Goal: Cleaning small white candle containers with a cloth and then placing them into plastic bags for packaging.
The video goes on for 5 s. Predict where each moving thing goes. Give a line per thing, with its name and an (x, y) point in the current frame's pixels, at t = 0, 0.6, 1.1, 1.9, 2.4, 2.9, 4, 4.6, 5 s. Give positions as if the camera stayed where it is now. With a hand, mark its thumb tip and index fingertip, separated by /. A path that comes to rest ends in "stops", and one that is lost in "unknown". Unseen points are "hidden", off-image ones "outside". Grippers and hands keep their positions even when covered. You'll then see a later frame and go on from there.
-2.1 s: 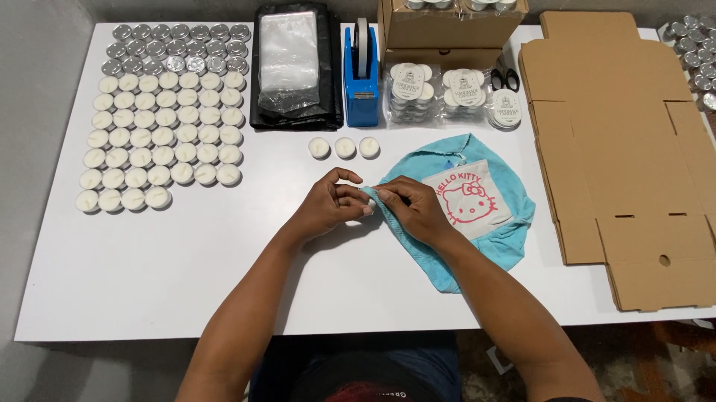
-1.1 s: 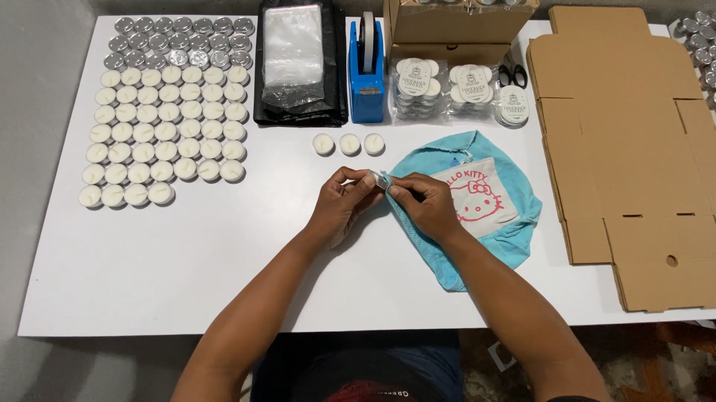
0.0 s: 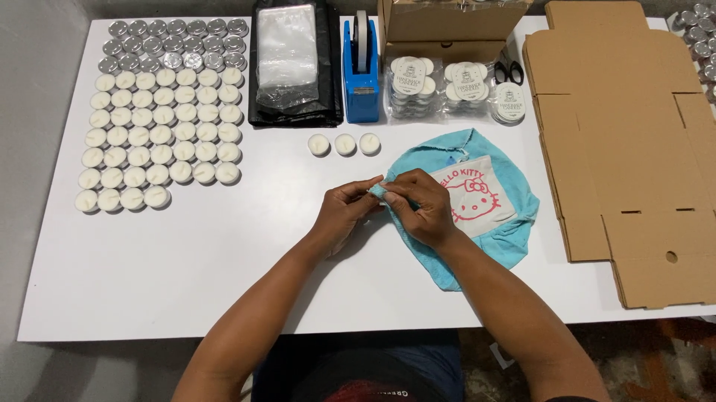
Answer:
white tealight candle: (375, 193) (376, 189) (377, 186) (375, 187) (378, 188) (368, 176) (296, 145) stops
left hand: (385, 193)/(385, 181) (369, 186)/(375, 167) (367, 182)/(372, 172) (379, 186)/(375, 178) (379, 185)/(379, 173) (371, 185)/(361, 168) (300, 155)/(289, 134) (297, 158)/(287, 139) (276, 171)/(277, 163)
right hand: (387, 189)/(382, 186) (394, 181)/(383, 181) (394, 183)/(384, 177) (385, 187)/(382, 181) (392, 180)/(384, 176) (384, 192)/(378, 191) (401, 175)/(396, 175) (397, 180)/(394, 178) (404, 176)/(402, 172)

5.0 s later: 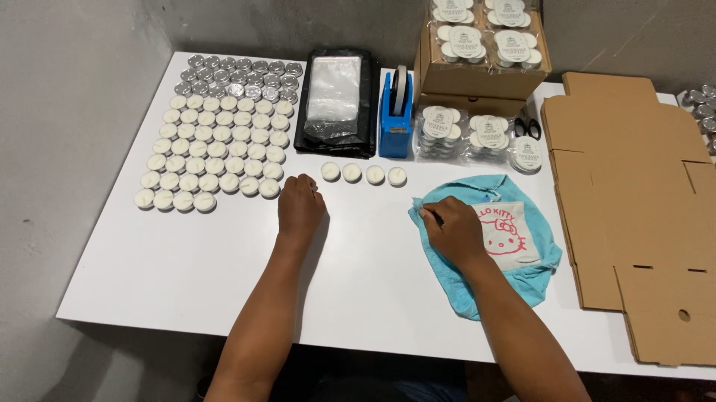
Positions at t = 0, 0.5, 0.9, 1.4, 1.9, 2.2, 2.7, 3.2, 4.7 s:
white tealight candle: (397, 176) (397, 176) (397, 176) (397, 176) (397, 176) (397, 176) (397, 176) (397, 176) (406, 197)
small clear plastic bag: hidden hidden (337, 88) (335, 96) (327, 138) (336, 208) (317, 227) (347, 243) (339, 235)
left hand: (307, 195)/(309, 188) (312, 169)/(315, 161) (324, 129)/(325, 108) (323, 126)/(320, 127) (304, 153)/(313, 146) (308, 209)/(312, 199) (365, 233)/(360, 226) (351, 225)/(352, 220) (336, 218)/(334, 215)
right hand: (424, 211)/(423, 207) (424, 213)/(422, 210) (424, 213)/(422, 211) (425, 216)/(422, 212) (424, 215)/(423, 212) (424, 215)/(422, 212) (424, 214)/(422, 209) (419, 215)/(413, 206) (402, 207)/(407, 187)

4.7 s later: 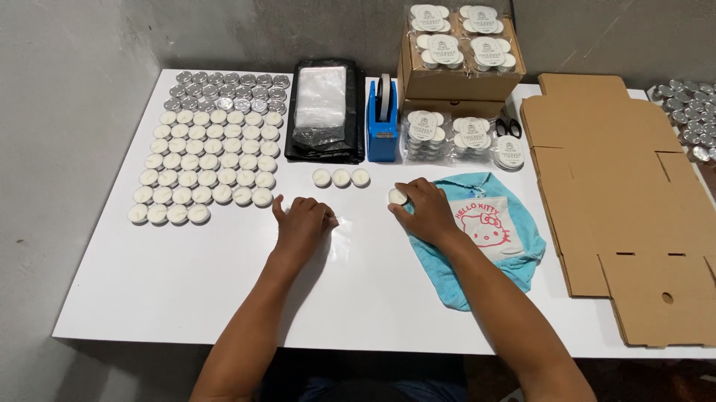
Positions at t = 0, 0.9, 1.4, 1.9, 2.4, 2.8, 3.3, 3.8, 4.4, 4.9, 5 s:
white tealight candle: (397, 197) (396, 199) (389, 205) (374, 224) (367, 233) (336, 228) (334, 228) (338, 229) (367, 236) stops
white tealight candle: (360, 178) (360, 178) (360, 178) (360, 178) (360, 178) (360, 178) (360, 178) (372, 195) (377, 218) (369, 221) (367, 221)
small clear plastic bag: (333, 237) (350, 238) (352, 234) (349, 232) (348, 232) (323, 227) (320, 227) (324, 229) (347, 235) stops
left hand: (331, 220)/(328, 218) (338, 215)/(336, 205) (348, 210)/(352, 207) (352, 213)/(353, 208) (351, 215)/(351, 210) (323, 209)/(324, 205) (319, 209)/(321, 207) (321, 209)/(324, 205) (354, 213)/(356, 209) stops
right hand: (394, 206)/(398, 187) (394, 209)/(395, 190) (390, 215)/(388, 193) (379, 234)/(378, 211) (382, 232)/(379, 216) (397, 205)/(395, 199) (364, 193)/(368, 173) (371, 205)/(373, 186) (378, 229)/(378, 208) stops

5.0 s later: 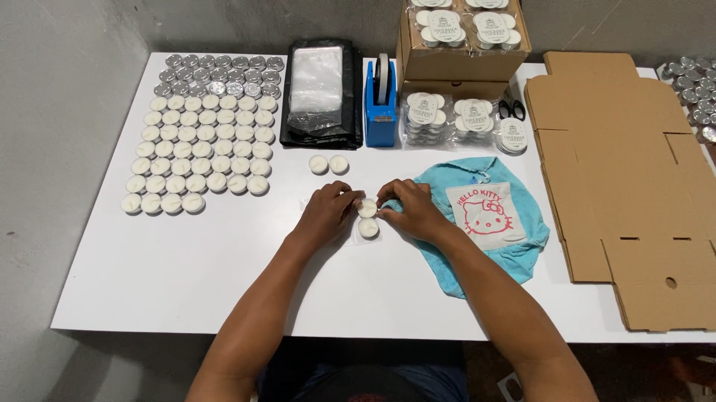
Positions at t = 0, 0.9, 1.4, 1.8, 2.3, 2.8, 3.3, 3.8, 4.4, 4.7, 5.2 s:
white tealight candle: (319, 164) (319, 164) (319, 164) (319, 164) (319, 164) (319, 164) (319, 164) (327, 176) (364, 215) (365, 218) (358, 213)
white tealight candle: (368, 228) (319, 222) (320, 221) (346, 222) (346, 231) (339, 232) (295, 241) (286, 242) (338, 239) stops
white tealight candle: (367, 208) (309, 206) (309, 206) (335, 206) (344, 210) (334, 212) (293, 220) (290, 221) (344, 220) (345, 222) (337, 217)
white tealight candle: (338, 164) (338, 164) (346, 180) (365, 211) (363, 220) (354, 219) (311, 226) (306, 231) (358, 236) stops
small clear plastic bag: (349, 226) (301, 232) (303, 233) (326, 234) (331, 240) (324, 247) (282, 252) (278, 246) (333, 232) stops
left hand: (357, 201)/(359, 196) (296, 203)/(301, 198) (296, 205)/(301, 198) (322, 205)/(325, 198) (334, 204)/(335, 199) (323, 211)/(324, 207) (279, 217)/(284, 214) (278, 214)/(284, 210) (338, 210)/(342, 202) (339, 218)/(343, 201) (337, 251)/(335, 207)
right hand: (380, 213)/(378, 198) (348, 179)/(349, 157) (347, 192)/(348, 171) (369, 223)/(366, 201) (377, 224)/(366, 209) (379, 208)/(374, 199) (341, 182)/(340, 163) (327, 190)/(328, 168) (369, 229)/(365, 206) (374, 226)/(372, 201) (371, 236)/(372, 216)

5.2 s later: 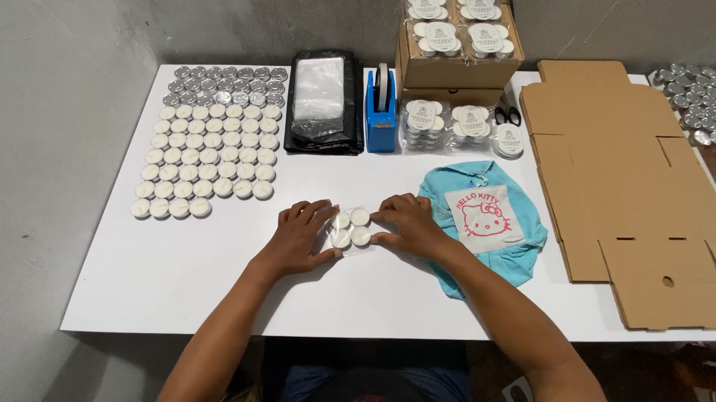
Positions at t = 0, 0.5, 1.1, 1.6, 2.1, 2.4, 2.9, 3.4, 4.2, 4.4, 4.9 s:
white tealight candle: (360, 217) (352, 215) (349, 218) (353, 220) hidden hidden hidden (346, 236) (342, 240) stops
white tealight candle: (340, 238) (339, 236) (332, 239) hidden hidden hidden (364, 261) stops
white tealight candle: (340, 220) hidden hidden hidden hidden hidden hidden (343, 258) stops
small clear plastic bag: (338, 232) (343, 231) (345, 232) (352, 231) (360, 228) (360, 233) (357, 260) (354, 250) stops
round white paper label: (509, 138) (509, 138) (509, 138) (509, 138) (509, 138) (509, 138) (508, 137) (530, 116) (372, 174) (369, 181) (361, 202)
left hand: (340, 252)/(338, 210) (347, 251)/(343, 208) (352, 247)/(345, 207) (360, 248)/(354, 209) (379, 241)/(356, 208) (381, 240)/(348, 214) (363, 228)/(334, 215) (346, 207)/(346, 207) (334, 212)/(337, 214) stops
right hand: (373, 238)/(374, 219) (370, 232)/(367, 216) (364, 236)/(365, 220) (376, 230)/(377, 218) (462, 175)/(460, 170) (518, 147)/(526, 144) (510, 150)/(526, 150) (532, 130)/(534, 132) (385, 177)/(376, 148) (379, 180)/(373, 158) (370, 194)/(362, 180)

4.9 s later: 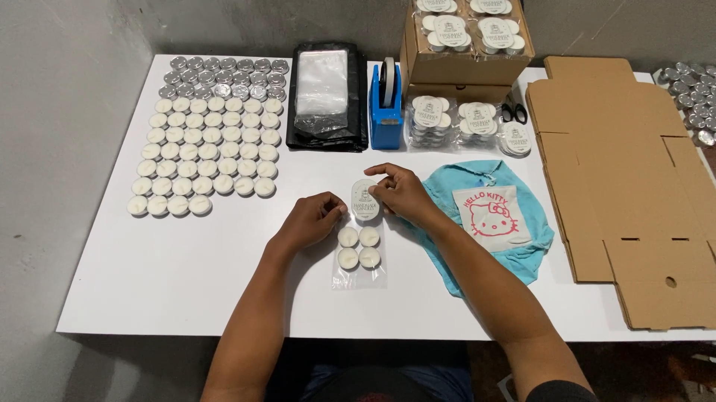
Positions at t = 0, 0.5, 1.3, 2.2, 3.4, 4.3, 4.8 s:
white tealight candle: (348, 237) (348, 237) hidden hidden hidden hidden (362, 211)
white tealight candle: (369, 258) (369, 258) (362, 265) (361, 264) hidden hidden (381, 230)
white tealight candle: (348, 258) (348, 258) (340, 263) (338, 263) hidden hidden (362, 230)
white tealight candle: (369, 237) (369, 237) hidden hidden hidden hidden (382, 211)
small clear plastic bag: (359, 251) (358, 253) (351, 255) (351, 253) (366, 204) (369, 207) (374, 221)
round white paper label: (365, 199) (358, 223) (353, 234) (351, 238) hidden hidden hidden
left hand: (343, 208)/(343, 210) (343, 208)/(342, 212) (343, 210)/(343, 215) (334, 212)/(327, 216) (335, 189)/(339, 190) (342, 209)/(335, 194) (349, 232)/(356, 227)
right hand: (374, 190)/(367, 176) (370, 204)/(364, 199) (366, 214)/(358, 209) (383, 221)/(387, 233) (396, 188)/(392, 187) (394, 202)/(392, 202) (397, 229)/(393, 210)

